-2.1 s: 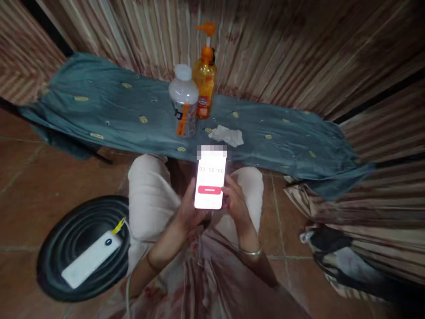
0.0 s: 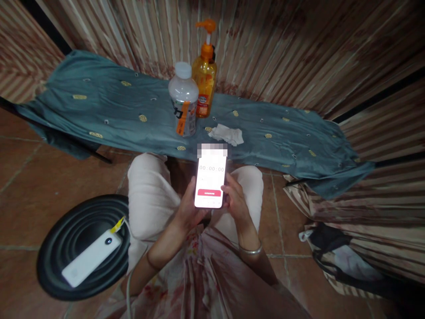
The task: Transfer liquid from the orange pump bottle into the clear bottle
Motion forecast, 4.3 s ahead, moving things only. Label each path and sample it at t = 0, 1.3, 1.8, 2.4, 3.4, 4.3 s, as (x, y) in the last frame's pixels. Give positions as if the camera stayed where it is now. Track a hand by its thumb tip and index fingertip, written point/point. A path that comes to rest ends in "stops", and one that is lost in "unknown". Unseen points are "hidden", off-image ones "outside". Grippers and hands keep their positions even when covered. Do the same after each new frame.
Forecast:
smartphone: (211, 178) (211, 179) (211, 178) (211, 177) (225, 158) (269, 161)
left hand: (196, 178)/(213, 173) (196, 178)/(213, 173) (196, 179)/(214, 174) (197, 176)/(215, 173) (212, 160)/(225, 161) (259, 165)/(258, 159)
right hand: (220, 186)/(214, 175) (220, 186)/(215, 175) (219, 187)/(214, 174) (219, 185)/(214, 175) (214, 189)/(239, 165) (262, 174)/(272, 170)

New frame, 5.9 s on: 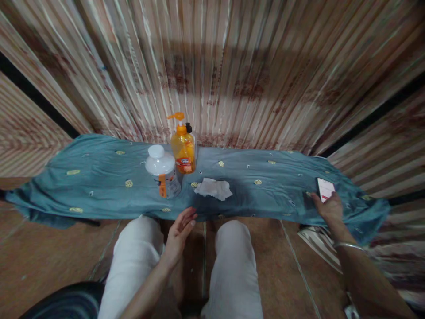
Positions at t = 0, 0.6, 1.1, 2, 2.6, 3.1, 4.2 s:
left hand: (195, 220)/(192, 209) (173, 221)/(166, 202) (175, 177)/(140, 156) (175, 177)/(153, 160) stops
right hand: (311, 189)/(330, 190) (224, 193)/(227, 180) (149, 146)/(168, 145) (142, 154)/(163, 150) (142, 151)/(158, 150) (143, 155)/(162, 152) (146, 151)/(162, 150)

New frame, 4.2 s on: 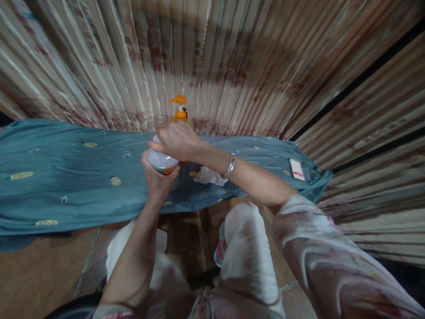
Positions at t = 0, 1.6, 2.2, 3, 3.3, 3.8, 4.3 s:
right hand: (150, 141)/(164, 139) (156, 150)/(164, 139) (153, 148)/(162, 139) (154, 149)/(160, 138) (159, 152)/(160, 139) (158, 152)/(159, 137) (152, 148)/(159, 135)

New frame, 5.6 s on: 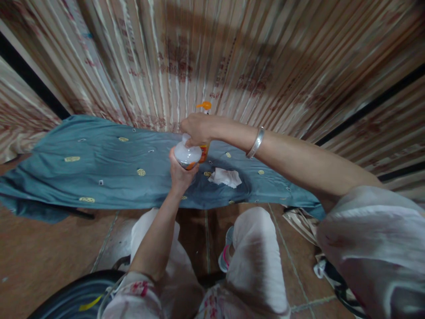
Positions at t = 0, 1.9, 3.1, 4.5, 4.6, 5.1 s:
white bottle cap: (185, 137) (210, 145) (203, 183) stops
orange translucent bottle: (204, 152) (204, 152) (204, 152) (216, 141) (223, 142) (230, 151)
orange pump head with tube: (206, 108) (206, 108) (206, 108) (229, 110) (239, 108) (242, 121)
left hand: (199, 165)/(177, 147) (200, 165)/(178, 146) (200, 169)/(167, 148) (223, 189)/(213, 165) (225, 188)/(211, 162) (235, 170)/(210, 145)
right hand: (186, 147)/(183, 134) (200, 142)/(208, 144) (206, 172)/(210, 160) (214, 135)/(224, 124) (220, 135)/(231, 125) (225, 149)/(235, 137)

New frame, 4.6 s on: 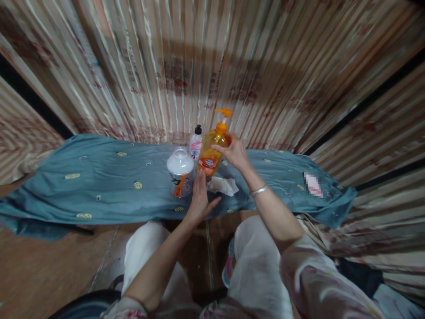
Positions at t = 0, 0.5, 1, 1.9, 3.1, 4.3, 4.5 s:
orange translucent bottle: (212, 153) (218, 161) (218, 168) (216, 174) stops
orange pump head with tube: (224, 121) (226, 133) (228, 140) (223, 145) stops
left hand: (220, 197)/(203, 173) (229, 179)/(202, 156) (227, 184)/(204, 158) (223, 192)/(202, 163) stops
right hand: (211, 146)/(222, 135) (216, 159)/(225, 147) (217, 150)/(224, 147) (220, 157)/(221, 151) (214, 156)/(222, 151) (215, 154)/(219, 150) (214, 155)/(218, 146)

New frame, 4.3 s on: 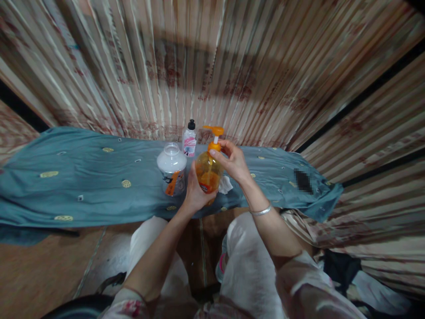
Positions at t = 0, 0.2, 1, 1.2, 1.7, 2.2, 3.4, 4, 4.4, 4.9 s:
orange translucent bottle: (209, 172) (209, 172) (210, 172) (211, 172) (211, 172) (211, 172) (211, 178) (211, 178) (211, 177) (219, 179)
orange pump head with tube: (216, 140) (215, 140) (223, 128) (231, 116) (257, 96) (320, 64) (223, 157) (210, 156) (209, 154) (213, 157)
left hand: (217, 190)/(195, 160) (217, 190)/(195, 160) (216, 191)/(195, 161) (216, 191)/(196, 161) (216, 191)/(196, 162) (217, 191)/(197, 162) (214, 194)/(197, 165) (215, 195)/(197, 166) (216, 195)/(197, 166) (223, 199)/(202, 167)
right hand: (209, 152)/(213, 147) (208, 152)/(212, 143) (219, 137)/(217, 135) (228, 123)/(224, 122) (259, 101)/(250, 95) (318, 71)/(312, 67) (222, 158)/(220, 158) (209, 160)/(207, 159) (215, 159)/(211, 155) (227, 192)/(228, 173)

